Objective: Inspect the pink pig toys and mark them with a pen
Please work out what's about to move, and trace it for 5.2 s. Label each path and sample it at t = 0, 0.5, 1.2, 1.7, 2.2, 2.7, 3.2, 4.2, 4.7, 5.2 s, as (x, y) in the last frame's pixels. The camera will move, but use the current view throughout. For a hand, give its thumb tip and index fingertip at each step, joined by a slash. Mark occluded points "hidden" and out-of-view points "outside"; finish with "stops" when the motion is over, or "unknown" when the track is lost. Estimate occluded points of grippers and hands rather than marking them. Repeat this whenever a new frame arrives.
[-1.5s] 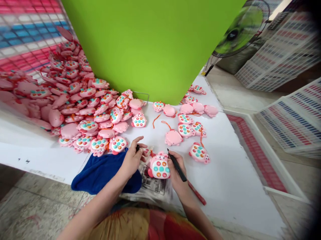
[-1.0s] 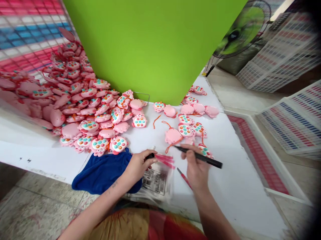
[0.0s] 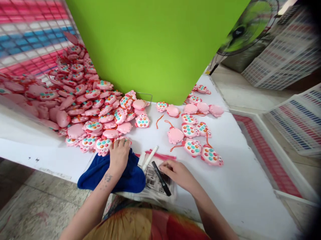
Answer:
pink pig toy: (122, 142) (130, 143) (158, 151) (157, 154) (190, 130) (170, 120) stops
pink pig toy: (124, 127) (124, 127) (124, 127) (124, 127) (132, 131) (157, 149) (158, 153) (198, 116) (212, 118) (212, 118)
pink pig toy: (110, 133) (110, 133) (110, 133) (110, 133) (110, 133) (110, 133) (110, 133) (114, 133) (159, 152) (156, 154)
left hand: (128, 147)/(130, 140) (143, 149)/(141, 139) (164, 162)/(157, 140) (157, 153)/(153, 141) (132, 135)/(136, 128) (155, 146)/(155, 138) (165, 164)/(153, 138) (117, 137)/(121, 130) (153, 148)/(153, 141) (161, 164)/(153, 140)
right hand: (161, 168)/(162, 171) (159, 151)/(156, 148) (165, 146)/(160, 143) (161, 153)/(158, 147) (190, 138)/(189, 134) (163, 149)/(160, 143) unknown

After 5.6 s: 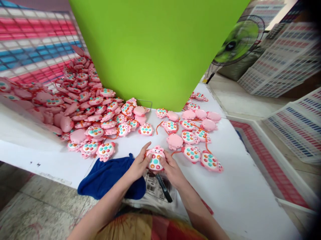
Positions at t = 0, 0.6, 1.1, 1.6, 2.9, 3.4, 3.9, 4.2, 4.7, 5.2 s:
pink pig toy: (156, 159) (180, 122) stops
pink pig toy: (106, 151) (111, 146) (159, 153) (155, 157) (190, 115) stops
pink pig toy: (124, 129) (124, 129) (124, 129) (124, 129) (133, 125) (157, 154) (159, 156) (183, 132) (194, 127) (194, 127)
pink pig toy: (146, 129) (146, 129) (146, 129) (146, 129) (146, 129) (146, 129) (146, 129) (146, 129) (153, 134) (157, 149)
left hand: (152, 154)/(150, 142) (120, 149)/(121, 142) (155, 164)/(148, 143) (149, 154)/(149, 144) (137, 139)/(138, 129) (156, 156)/(150, 139) (163, 167)/(155, 142) (155, 145)/(155, 133) (152, 141)/(155, 138) (162, 159)/(152, 136)
right hand: (159, 157)/(157, 150) (165, 152)/(161, 149) (165, 155)/(164, 147) (159, 161)/(159, 148) (152, 151)/(154, 139) (162, 150)/(159, 146) (160, 153)/(159, 148) (186, 139)/(183, 136) (166, 142)/(164, 140) (162, 147)/(160, 143)

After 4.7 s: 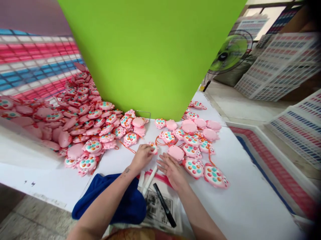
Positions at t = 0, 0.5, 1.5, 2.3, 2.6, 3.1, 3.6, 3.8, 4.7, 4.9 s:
pink pig toy: (152, 148) (156, 166) (160, 166) (181, 143) stops
pink pig toy: (130, 139) (130, 139) (130, 139) (153, 159) (162, 166) (160, 171) (159, 172) (159, 170) (183, 132) (183, 132)
left hand: (152, 155)/(155, 151) (162, 177)/(151, 151) (157, 161)/(154, 148) (147, 152)/(150, 149) (153, 161)/(155, 156) (166, 185)/(156, 155) (156, 168)/(153, 154) (153, 165)/(152, 154) (140, 143)/(139, 135) (131, 128)/(131, 122)
right hand: (166, 157)/(164, 154) (161, 163)/(160, 158) (170, 159)/(161, 157) (154, 173)/(157, 153) (159, 168)/(158, 159) (170, 166)/(165, 160) unknown

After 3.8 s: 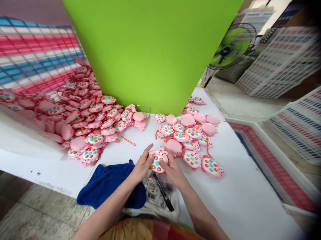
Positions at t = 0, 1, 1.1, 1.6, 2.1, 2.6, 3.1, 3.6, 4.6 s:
pink pig toy: (159, 161) (183, 125) stops
pink pig toy: hidden (140, 124) (140, 124) (140, 124) (147, 140) (155, 152) (151, 158) (152, 153) (153, 156)
pink pig toy: (139, 116) (139, 116) (139, 116) (138, 118) (139, 141) (141, 144) stops
pink pig toy: hidden hidden hidden (120, 126) (128, 136) (123, 151) (123, 151) (125, 144) (122, 152)
pink pig toy: hidden hidden hidden hidden (139, 129) (138, 132) (138, 132) (126, 135) (126, 140)
pink pig toy: hidden hidden hidden hidden (131, 114) (136, 117) (136, 120) (139, 131) (139, 131)
left hand: (154, 155)/(153, 145) (140, 135)/(140, 128) (132, 121)/(132, 116) (133, 109)/(130, 107) (139, 121)/(135, 123) (140, 121)/(136, 113) (139, 127)/(136, 114) (133, 150)/(132, 139) (157, 167)/(148, 146)
right hand: (159, 161)/(160, 148) (161, 138)/(156, 135) (154, 127)/(150, 125) (135, 111)/(136, 113) (146, 125)/(145, 124) (157, 127)/(156, 123) (143, 143)/(143, 135) (149, 158)/(148, 146) (158, 156)/(155, 148)

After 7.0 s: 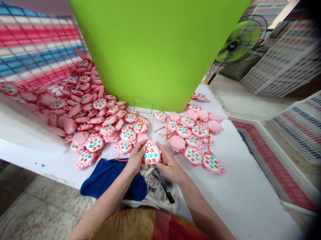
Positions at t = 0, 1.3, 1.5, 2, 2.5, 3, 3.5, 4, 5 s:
red craft knife: hidden hidden hidden hidden hidden (192, 185) (173, 174) (166, 173) (165, 173)
pink pig toy: (151, 153) (156, 155) (155, 156) (153, 156) (142, 157) (156, 173) (155, 171) stops
left hand: (149, 147)/(148, 141) (160, 164)/(154, 142) (159, 162)/(154, 142) (153, 153)/(151, 142) (137, 149)/(137, 142) (154, 168)/(153, 158) stops
right hand: (156, 162)/(156, 143) (164, 151)/(158, 146) (164, 152)/(157, 145) (160, 163)/(156, 145) (170, 169)/(167, 168) (192, 188)/(191, 182) (176, 177)/(175, 178) (165, 175)/(163, 173) (165, 176)/(162, 175)

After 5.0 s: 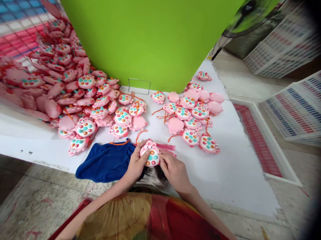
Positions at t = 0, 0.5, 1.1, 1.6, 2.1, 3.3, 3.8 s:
red craft knife: (162, 156) (162, 156) (162, 156) (181, 148) stops
pink pig toy: (150, 155) (150, 155) (149, 154) (154, 153) (154, 150) (192, 124) (192, 124)
pink pig toy: (122, 117) (122, 117) (122, 117) (122, 117) (122, 117) (154, 140) (155, 145)
left hand: (149, 152)/(147, 142) (149, 151)/(147, 142) (149, 151)/(147, 141) (154, 154)/(151, 140) (154, 149)/(150, 133) (154, 143)/(148, 127) (157, 148)/(153, 132)
right hand: (162, 159)/(159, 157) (162, 161)/(158, 159) (162, 159)/(158, 158) (164, 150)/(158, 142) (157, 148)/(154, 137) (163, 138)/(157, 132) unknown

